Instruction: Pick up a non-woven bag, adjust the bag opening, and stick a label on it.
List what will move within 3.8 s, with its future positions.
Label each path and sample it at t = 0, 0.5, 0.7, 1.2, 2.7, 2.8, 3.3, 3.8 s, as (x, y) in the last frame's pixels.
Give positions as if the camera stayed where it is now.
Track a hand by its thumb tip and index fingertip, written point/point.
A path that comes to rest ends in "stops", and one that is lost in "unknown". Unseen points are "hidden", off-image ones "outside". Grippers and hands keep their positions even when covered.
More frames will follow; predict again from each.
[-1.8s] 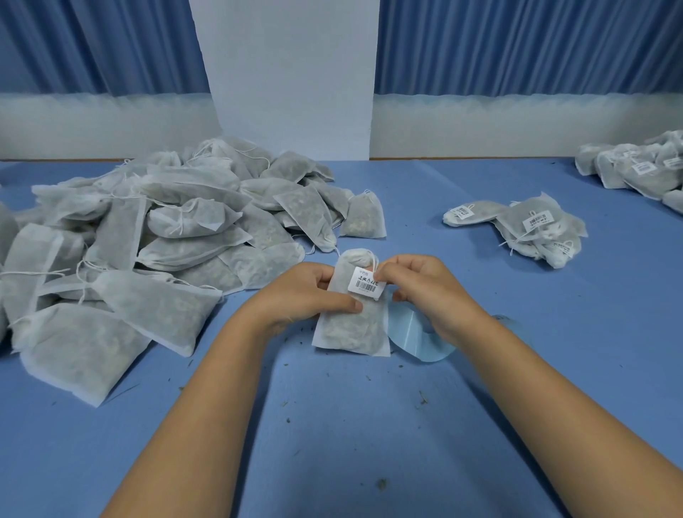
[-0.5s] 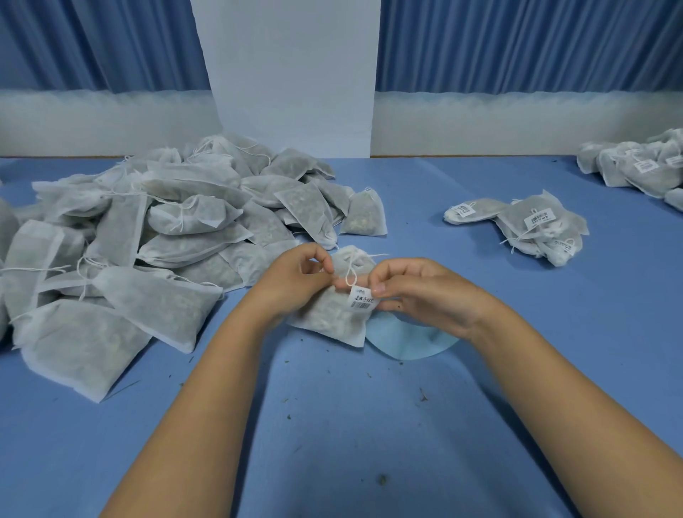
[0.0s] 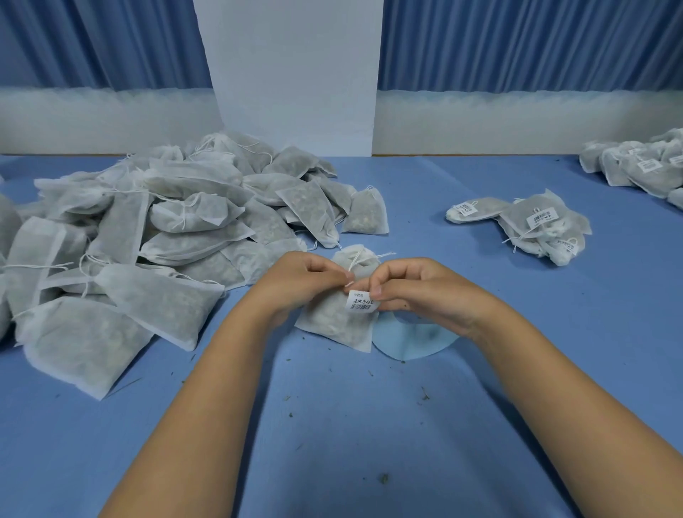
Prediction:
white non-woven drawstring bag: (341, 307) (352, 308) (352, 308) (350, 304) (455, 164) (499, 179) (509, 221) (509, 221)
white non-woven drawstring bag: (259, 257) (259, 257) (259, 257) (259, 257) (259, 257) (259, 257) (272, 253) (302, 204)
white barcode label: (362, 302) (367, 274) (366, 283) (361, 279) (477, 162) (502, 182) (493, 223) (493, 223)
left hand: (353, 277)/(352, 282) (360, 298)/(329, 274) (362, 298)/(335, 276) (356, 279)/(339, 267) (303, 243)/(298, 275) (289, 254)/(283, 262) (258, 271)/(258, 253) (288, 224)/(300, 216)
right hand: (363, 296)/(367, 296) (371, 267)/(367, 275) (369, 272)/(372, 282) (364, 275)/(369, 267) (432, 223)/(446, 192) (422, 233)/(430, 197) (387, 258)/(375, 253) (381, 255)/(386, 221)

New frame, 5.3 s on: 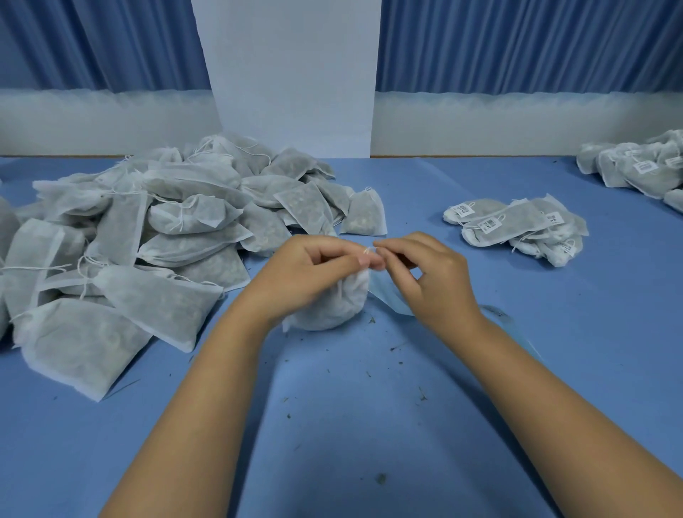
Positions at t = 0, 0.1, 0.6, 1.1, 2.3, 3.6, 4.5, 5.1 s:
white non-woven drawstring bag: (330, 299) (332, 304) (315, 340) (315, 335) (319, 339) (316, 340) (314, 344) (312, 346)
left hand: (366, 259)/(383, 263) (352, 240)/(368, 230) (369, 270)/(382, 289) (357, 257)/(369, 274) (360, 264)/(370, 273) (351, 261)/(363, 265) (356, 270)/(367, 276) (349, 277)/(356, 284)
right hand: (388, 250)/(379, 245) (376, 261)/(368, 256) (370, 264)/(360, 244) (364, 264)/(363, 267) (366, 277)/(386, 273) (360, 275)/(358, 267) (355, 281)/(372, 265) (358, 283)/(359, 290)

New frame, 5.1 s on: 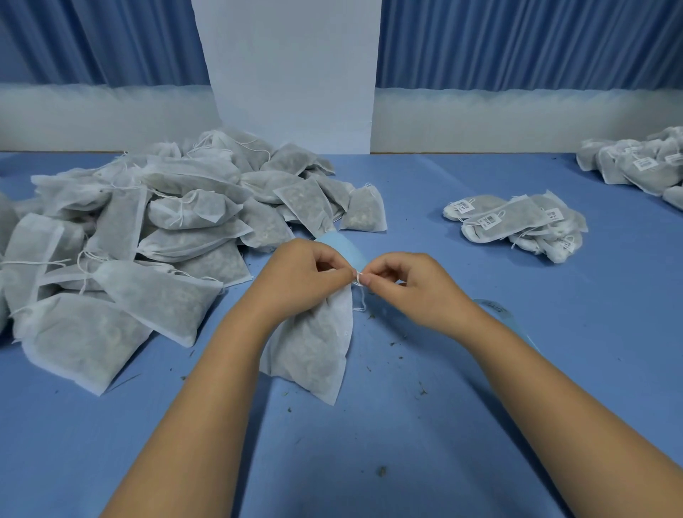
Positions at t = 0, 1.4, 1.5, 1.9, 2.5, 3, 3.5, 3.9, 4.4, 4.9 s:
white non-woven drawstring bag: (313, 341) (316, 337) (314, 338) (312, 343) (321, 346) (324, 328) (335, 285) (345, 270) (308, 273) (307, 276)
label roll with blue backing strip: (346, 250) (346, 250) (346, 250) (346, 250) (346, 250) (346, 250) (346, 250) (346, 250) (346, 250) (359, 292)
left hand: (349, 272)/(356, 279) (372, 266)/(361, 275) (375, 274)/(366, 269) (370, 265)/(374, 282) (372, 274)/(360, 291) (357, 259)/(352, 273) (323, 209)/(323, 229) (348, 218)/(345, 248) (309, 254)/(305, 255) (308, 259)/(315, 261)
right hand: (358, 278)/(359, 285) (366, 269)/(366, 269) (366, 268)/(368, 269) (379, 251)/(381, 255) (397, 246)/(400, 251) (408, 225)/(406, 226) (345, 270)/(341, 270) (359, 258)/(359, 260) (379, 241)/(378, 243) (341, 277)/(353, 282)

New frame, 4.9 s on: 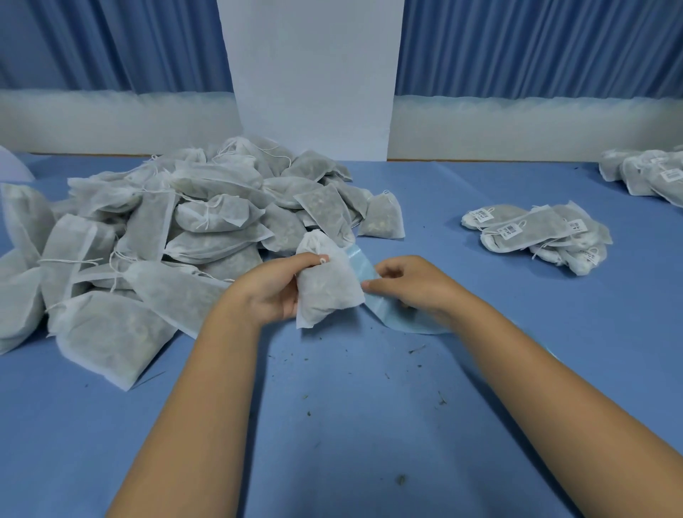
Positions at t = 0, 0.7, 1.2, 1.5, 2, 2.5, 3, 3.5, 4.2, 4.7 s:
white non-woven drawstring bag: (327, 281) (335, 281) (332, 277) (335, 281) (359, 296) (363, 304) (364, 300) (370, 306) (371, 303) (426, 244)
label roll with blue backing strip: (379, 299) (385, 309) (385, 311) (387, 312) (416, 322) (415, 330) (424, 326) (428, 328) (429, 327) (389, 289)
white barcode label: hidden (371, 285) (372, 293) (375, 290) (405, 205) (390, 234) (374, 263) (371, 276) (372, 275) (437, 217)
left hand: (328, 264)/(335, 267) (341, 262)/(359, 264) (350, 264)/(372, 273) (349, 268)/(364, 271) (365, 272)/(369, 273) (375, 287)/(378, 283) (375, 289)/(376, 286) (382, 297)/(385, 285) (370, 256)/(383, 280) (368, 277)/(369, 279)
right hand: (360, 283)/(372, 288) (372, 278)/(393, 263) (376, 292)/(376, 279) (383, 293)/(384, 289) (387, 254)/(397, 221) (372, 245)/(386, 222) (378, 261)/(380, 267) (370, 276)/(380, 277) (373, 273)/(374, 282) (443, 228)/(453, 234)

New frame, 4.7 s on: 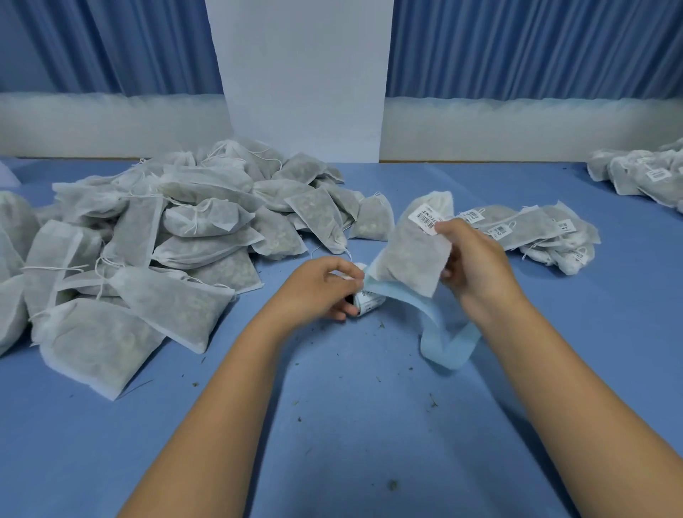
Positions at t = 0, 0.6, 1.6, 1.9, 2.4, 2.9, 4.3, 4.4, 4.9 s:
white non-woven drawstring bag: (415, 247) (504, 195) stops
white non-woven drawstring bag: (319, 218) (319, 218) (365, 220) (392, 230) (374, 279) (350, 305) (322, 326) (322, 326) (326, 329)
label roll with blue backing strip: (379, 293) (365, 302) (358, 299) (350, 288) (372, 344) stops
left hand: (359, 280)/(360, 281) (351, 301)/(346, 283) (348, 285)/(338, 276) (335, 281)/(324, 268) (344, 228)/(351, 226) (373, 244)/(380, 259) (356, 254)/(361, 264) (355, 256)/(361, 267) (361, 258)/(361, 268)
right hand: (432, 230)/(443, 236) (363, 244)/(361, 250) (403, 179)/(398, 185) (435, 184)/(429, 190) (400, 220)/(399, 228) (387, 228)/(381, 226) (359, 268)/(354, 264) (358, 269)/(355, 268) (364, 264)/(368, 268)

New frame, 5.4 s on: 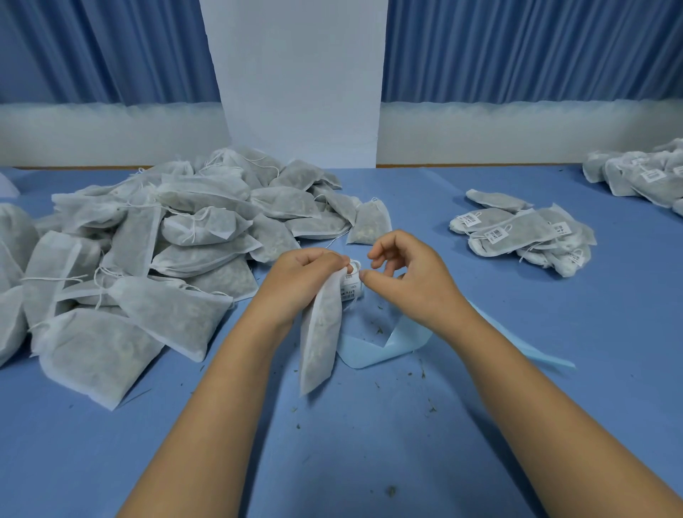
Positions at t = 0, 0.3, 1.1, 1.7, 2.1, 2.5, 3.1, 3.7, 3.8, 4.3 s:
white non-woven drawstring bag: (321, 333) (316, 332) (318, 338) (317, 338) (317, 337) (315, 338) (319, 348) (326, 344) (327, 345) (349, 339)
left hand: (348, 261)/(357, 268) (350, 258)/(357, 265) (352, 266)/(351, 282) (351, 267)/(347, 282) (351, 266)/(353, 275) (351, 264)/(363, 277) (371, 278)/(361, 275) (359, 269)/(361, 289) (358, 272)/(361, 289) (348, 281)/(366, 284)
right hand: (360, 273)/(369, 259) (366, 267)/(366, 256) (348, 277)/(345, 274) (350, 280)/(347, 280) (355, 270)/(349, 280) (360, 273)/(363, 269) (356, 269)/(354, 269) (387, 251)/(382, 257) (385, 252)/(383, 259) (400, 228)/(394, 234)

